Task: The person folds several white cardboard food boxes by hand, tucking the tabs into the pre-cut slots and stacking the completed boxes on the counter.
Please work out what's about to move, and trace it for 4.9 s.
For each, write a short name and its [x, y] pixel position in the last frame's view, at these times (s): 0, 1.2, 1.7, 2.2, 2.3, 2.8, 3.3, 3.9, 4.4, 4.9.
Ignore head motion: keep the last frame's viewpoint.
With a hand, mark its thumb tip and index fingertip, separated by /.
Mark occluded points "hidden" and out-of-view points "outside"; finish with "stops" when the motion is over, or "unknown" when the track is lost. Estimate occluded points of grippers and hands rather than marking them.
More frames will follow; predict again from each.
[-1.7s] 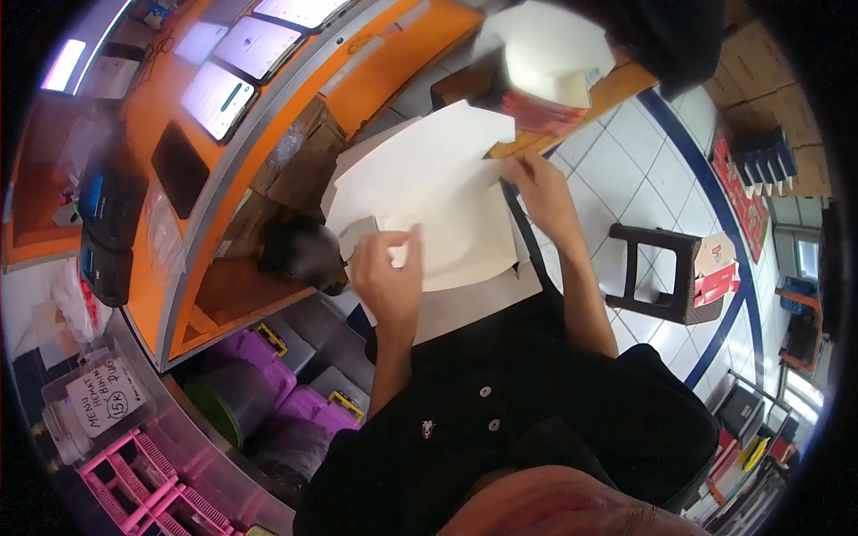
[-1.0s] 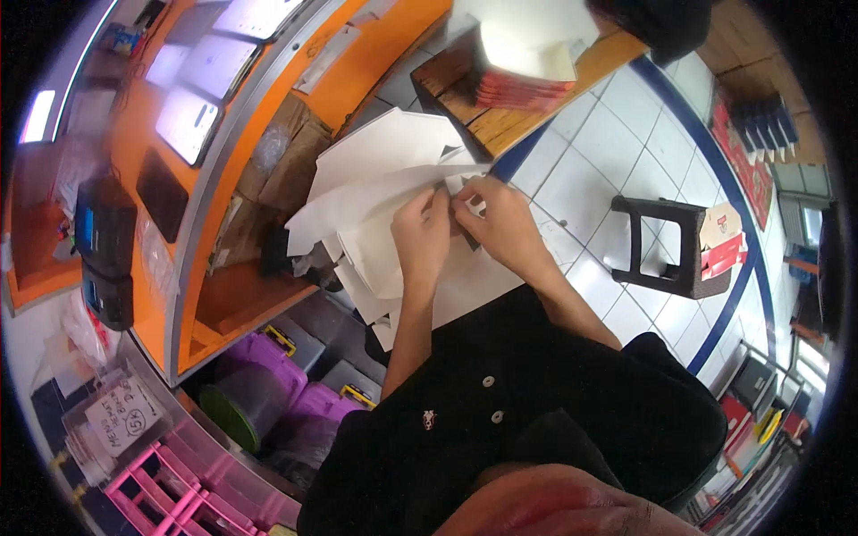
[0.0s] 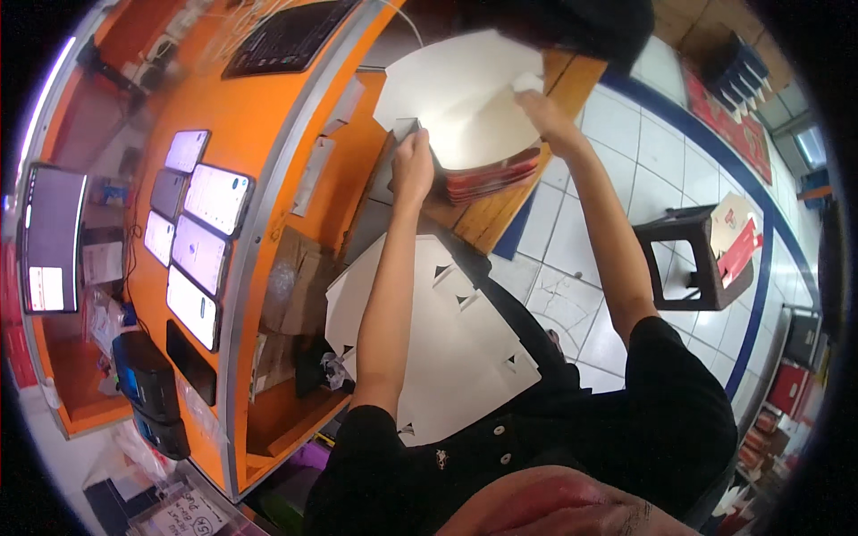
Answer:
white cardboard food box: [472, 110] [473, 127] [466, 131] [473, 130] [475, 127] [478, 123] [464, 109] [458, 94] [480, 115] [485, 123]
stack of nested red and white food boxes: [491, 177] [485, 192] [486, 193] [486, 194] [488, 192] [492, 189] [487, 173] [476, 178] [471, 194] [478, 197]
left hand: [422, 131]/[428, 139] [443, 155]/[412, 143] [441, 157]/[411, 145] [436, 150]/[416, 143] [433, 149]/[417, 147] [432, 147]/[425, 147] [354, 263]/[340, 251] [343, 365]/[332, 359] [352, 365]/[342, 359] [353, 362]/[342, 356]
right hand: [519, 95]/[513, 100] [514, 101]/[519, 111] [502, 107]/[507, 104] [508, 101]/[509, 105] [509, 102]/[512, 105] [508, 98]/[518, 106] [532, 154]/[538, 146] [479, 157]/[469, 138] [474, 191]/[472, 174] [513, 184]/[514, 174]

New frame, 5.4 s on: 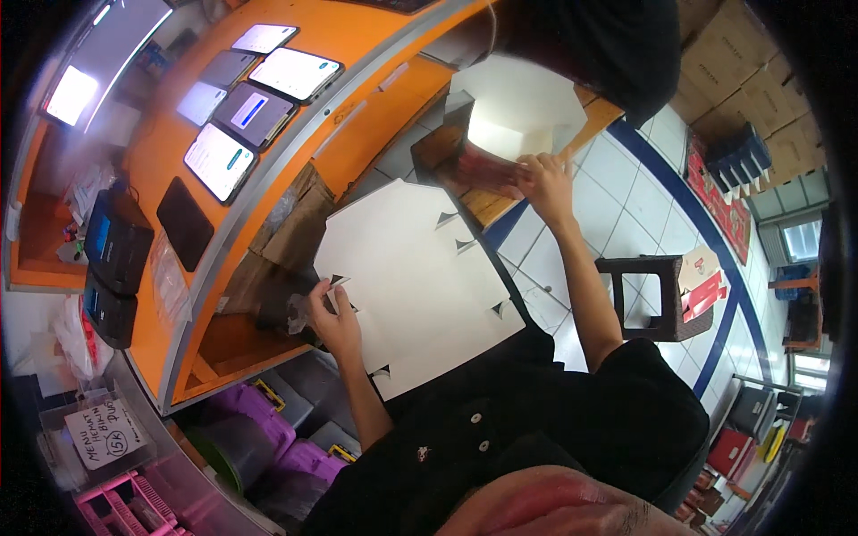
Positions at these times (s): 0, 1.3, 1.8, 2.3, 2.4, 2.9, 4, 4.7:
left hand: [337, 290]/[327, 283] [242, 137]/[234, 111] [167, 65]/[140, 48] [135, 47]/[112, 38] [114, 53]/[90, 44] unknown
right hand: [522, 173]/[522, 163] [526, 213]/[536, 194] [513, 238]/[517, 228] [514, 240]/[517, 231] [511, 241]/[513, 233] [508, 237]/[510, 229] [510, 243]/[511, 235] [513, 245]/[513, 239]

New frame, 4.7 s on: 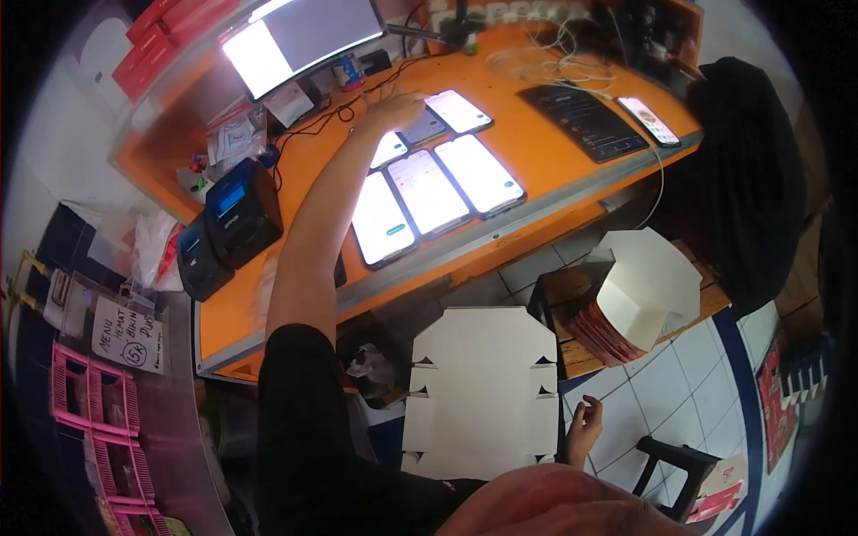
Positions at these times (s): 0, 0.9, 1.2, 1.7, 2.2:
left hand: [415, 101]/[422, 93] [420, 103]/[429, 93] [416, 95]/[423, 86] [395, 45]/[377, 11] [370, 76]/[355, 47]

